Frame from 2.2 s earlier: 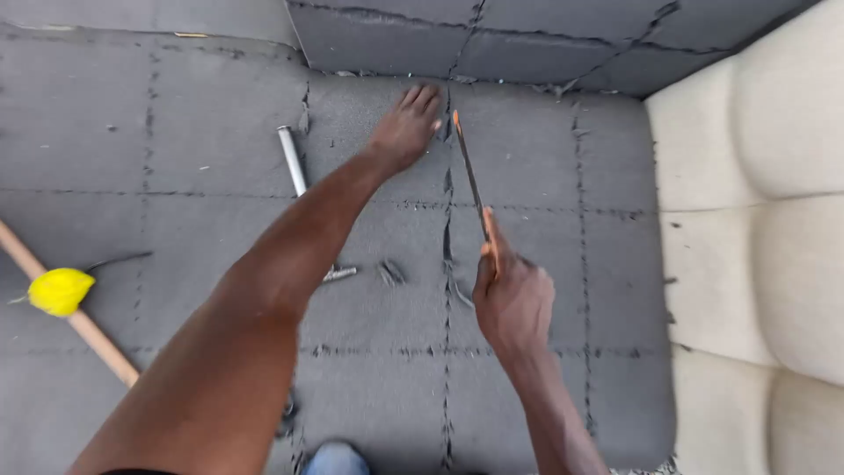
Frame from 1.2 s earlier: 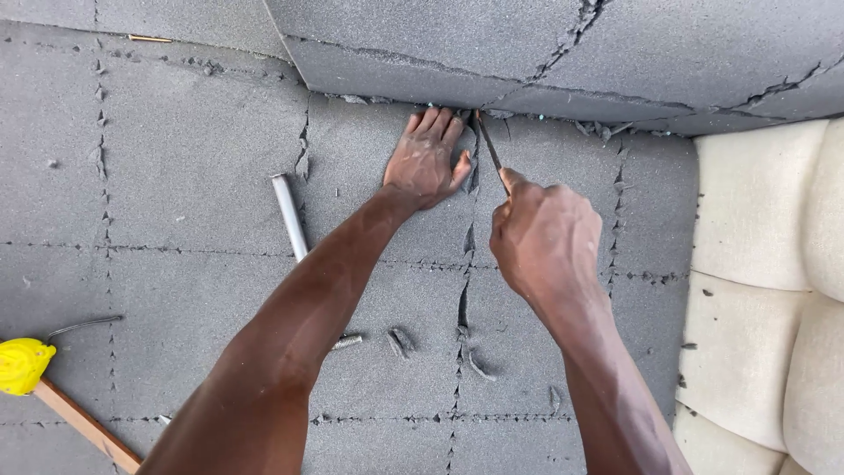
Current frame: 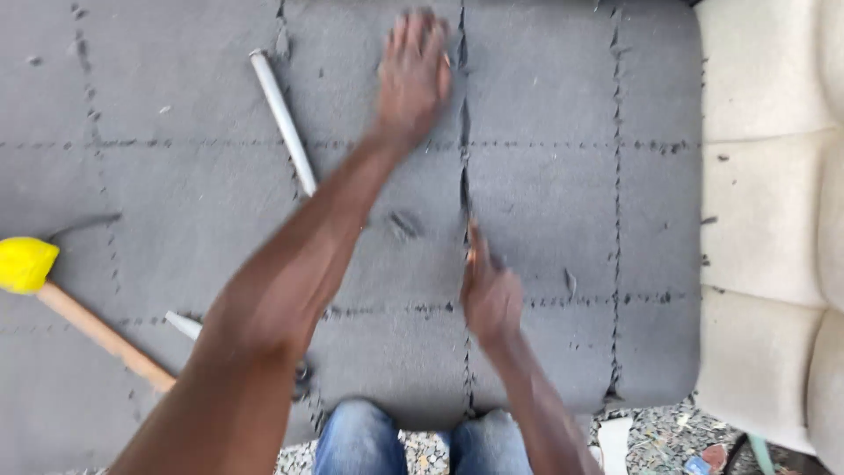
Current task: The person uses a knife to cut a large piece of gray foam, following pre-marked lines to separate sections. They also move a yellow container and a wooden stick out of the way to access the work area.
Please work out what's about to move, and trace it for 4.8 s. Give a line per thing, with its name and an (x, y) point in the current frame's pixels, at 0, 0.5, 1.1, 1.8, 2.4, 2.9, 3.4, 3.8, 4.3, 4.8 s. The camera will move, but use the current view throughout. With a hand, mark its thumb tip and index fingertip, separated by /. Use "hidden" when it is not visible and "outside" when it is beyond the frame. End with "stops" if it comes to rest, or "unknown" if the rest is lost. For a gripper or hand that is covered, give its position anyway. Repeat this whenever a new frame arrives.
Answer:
thin saw-blade knife with orange ends: (470, 218) (482, 243) (494, 294) (473, 265) (469, 249) (473, 269) (472, 322) (473, 300) (474, 360) (475, 409)
left hand: (444, 59)/(442, 23) (419, 379)/(399, 378) (415, 234)/(439, 214) (451, 271)/(449, 231) (449, 274)/(446, 234) (450, 272)/(446, 235) (451, 321)/(463, 283) (442, 381)/(452, 345) stops
right hand: (469, 256)/(476, 225) (485, 305)/(488, 268) (490, 351)/(498, 339) (470, 308)/(481, 296) (470, 276)/(476, 258) (474, 293)/(478, 281) (472, 345)/(475, 339) (475, 325)/(481, 302) (471, 392)/(477, 374) (475, 444)/(487, 415)

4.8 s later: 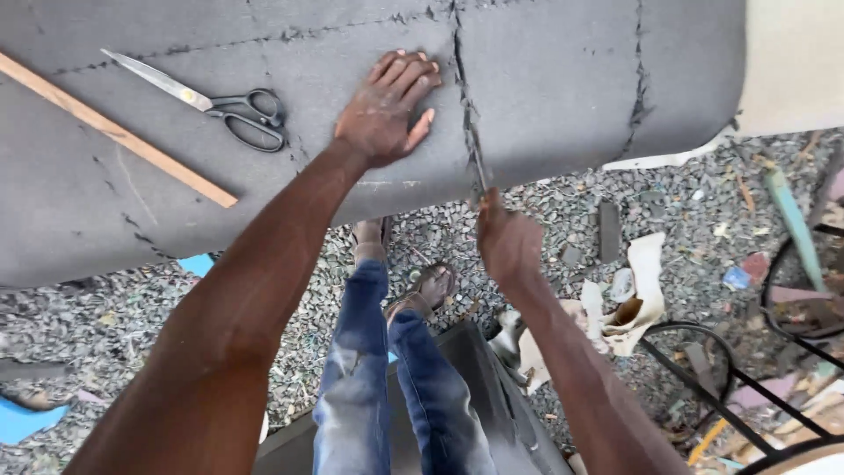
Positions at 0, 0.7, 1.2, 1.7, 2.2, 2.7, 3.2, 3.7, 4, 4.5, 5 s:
thin saw-blade knife with orange ends: (481, 178) (480, 215) (476, 235) (472, 252) (453, 201) (446, 198) (448, 191) (448, 199) (447, 207) (460, 210) (462, 205)
left hand: (439, 112)/(441, 76) (436, 110)/(441, 77) (494, 161)/(512, 98) (472, 162)/(485, 127) (480, 124)/(483, 115) (474, 151)/(477, 109) (467, 147)/(474, 105) (484, 108)/(484, 115) (468, 157)/(477, 116) (474, 159)/(487, 125) (475, 132)/(490, 128)
right hand: (485, 212)/(496, 186) (488, 255)/(496, 228) (487, 330)/(499, 295) (473, 274)/(473, 265) (448, 212)/(447, 203) (438, 207)/(441, 198) (441, 196)/(444, 192) (451, 203)/(448, 191) (468, 200)/(456, 191) (467, 202)/(462, 192) (483, 191)/(467, 196)

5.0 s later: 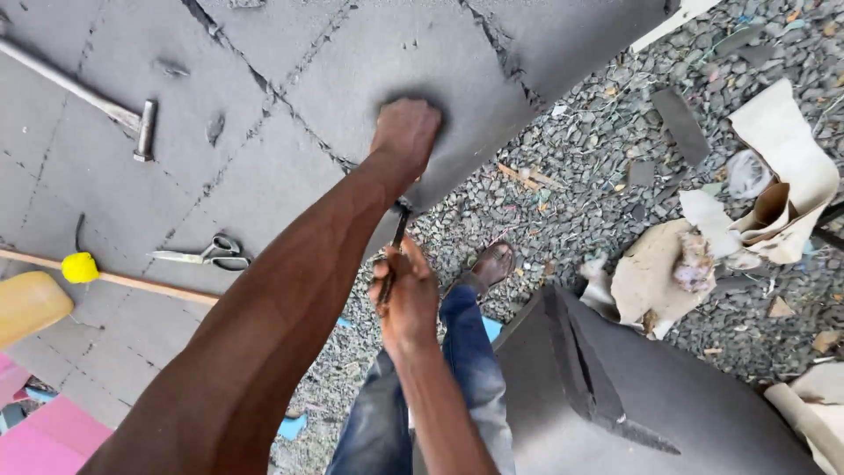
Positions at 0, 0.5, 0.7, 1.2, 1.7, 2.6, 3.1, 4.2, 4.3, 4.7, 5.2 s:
thin saw-blade knife with orange ends: (394, 251) (448, 341) (364, 184) outside outside (242, 2) (315, 111) outside outside outside outside
left hand: (406, 157)/(417, 145) (436, 134)/(443, 135) (444, 165)/(455, 135) outside outside outside (338, 197)/(326, 198) outside outside outside outside
right hand: (394, 240)/(412, 228) (431, 331)/(458, 284) (364, 236)/(381, 168) outside outside (280, 36)/outside (355, 151)/(321, 120) (359, 1)/outside outside outside outside

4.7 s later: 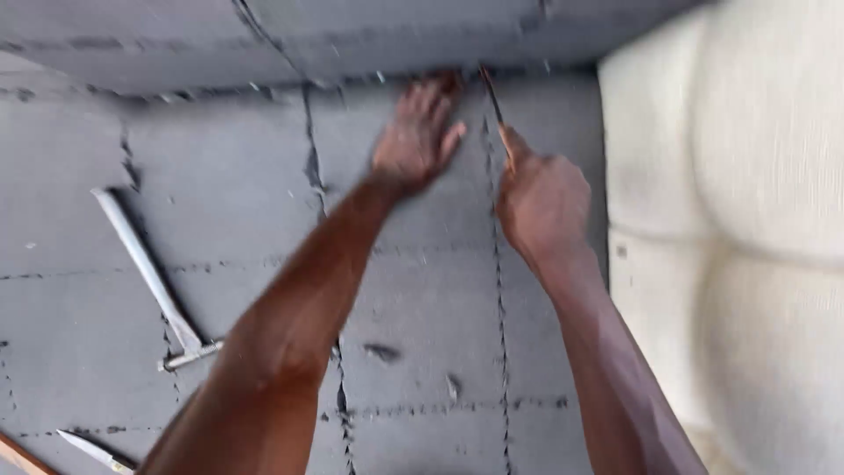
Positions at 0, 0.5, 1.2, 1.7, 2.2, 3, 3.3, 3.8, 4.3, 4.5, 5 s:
thin saw-blade knife with orange ends: (501, 125) (515, 92) (516, 94) (532, 92) (500, 100) (501, 137) (496, 129) (506, 176) (497, 218) (493, 211) (504, 232)
left hand: (463, 124)/(458, 86) (466, 127)/(463, 88) (483, 109)/(475, 80) (496, 111)/(477, 98) (502, 105)/(466, 117) (488, 111)/(467, 108) (484, 107)/(467, 109) (482, 110)/(466, 103) (482, 147)/(479, 103) (462, 270)/(477, 242) (469, 295)/(488, 246)
right hand: (508, 164)/(505, 128) (547, 122)/(532, 100) (533, 104)/(518, 90) (559, 100)/(550, 111) (495, 113)/(480, 97) (514, 148)/(505, 134) (509, 136)/(512, 136) (514, 181)/(501, 155) (490, 234)/(498, 193) (497, 234)/(493, 201) (500, 249)/(501, 212)

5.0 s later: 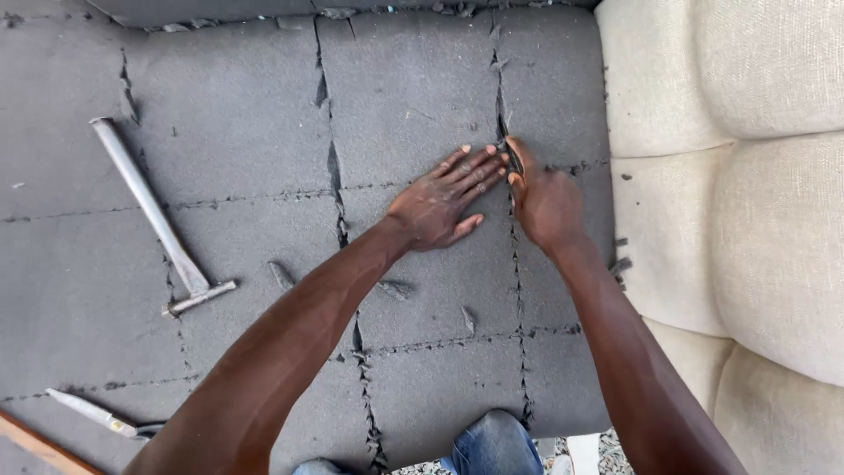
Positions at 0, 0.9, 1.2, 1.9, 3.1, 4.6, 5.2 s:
thin saw-blade knife with orange ends: (512, 158) (525, 230) (533, 282) (528, 317) (529, 392) (521, 323) (520, 425)
left hand: (483, 218)/(498, 170) (483, 213)/(489, 163) (488, 215)/(494, 168) (495, 282)/(500, 248) (497, 405)/(503, 367) (498, 371)/(496, 314) (498, 372)/(494, 318)
right hand: (508, 176)/(508, 139) (515, 249)/(523, 245) (530, 305)/(536, 298) (527, 353)/(532, 339) (531, 428)/(532, 414) (522, 364)/(528, 355) (522, 443)/(529, 424)

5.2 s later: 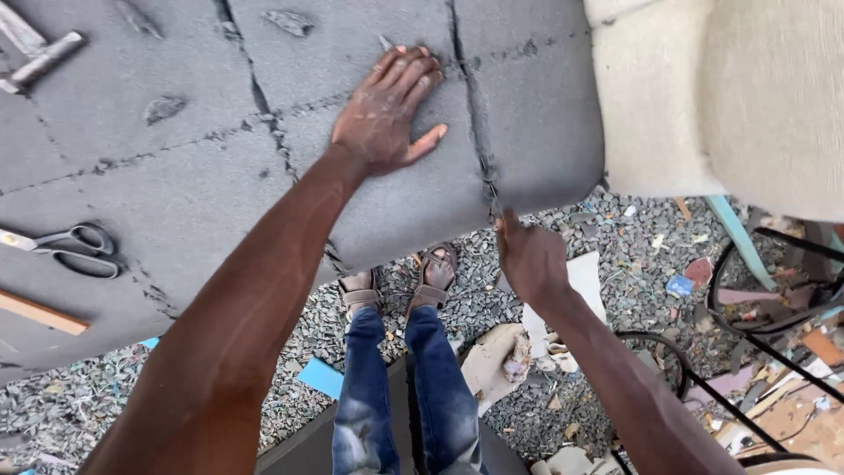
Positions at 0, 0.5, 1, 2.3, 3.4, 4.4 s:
thin saw-blade knife with orange ends: (497, 211) (494, 212) hidden (461, 221) (473, 234) (506, 251)
left hand: (452, 128)/(441, 69) (453, 130)/(442, 73) (519, 171)/(528, 177) (481, 171)/(485, 173) (483, 158)/(483, 167) (500, 165)/(495, 172)
right hand: (500, 227)/(509, 212) (495, 238)/(505, 222) (498, 273)/(506, 255) (461, 227)/(462, 216) (480, 221)/(480, 221) (512, 241)/(514, 232)

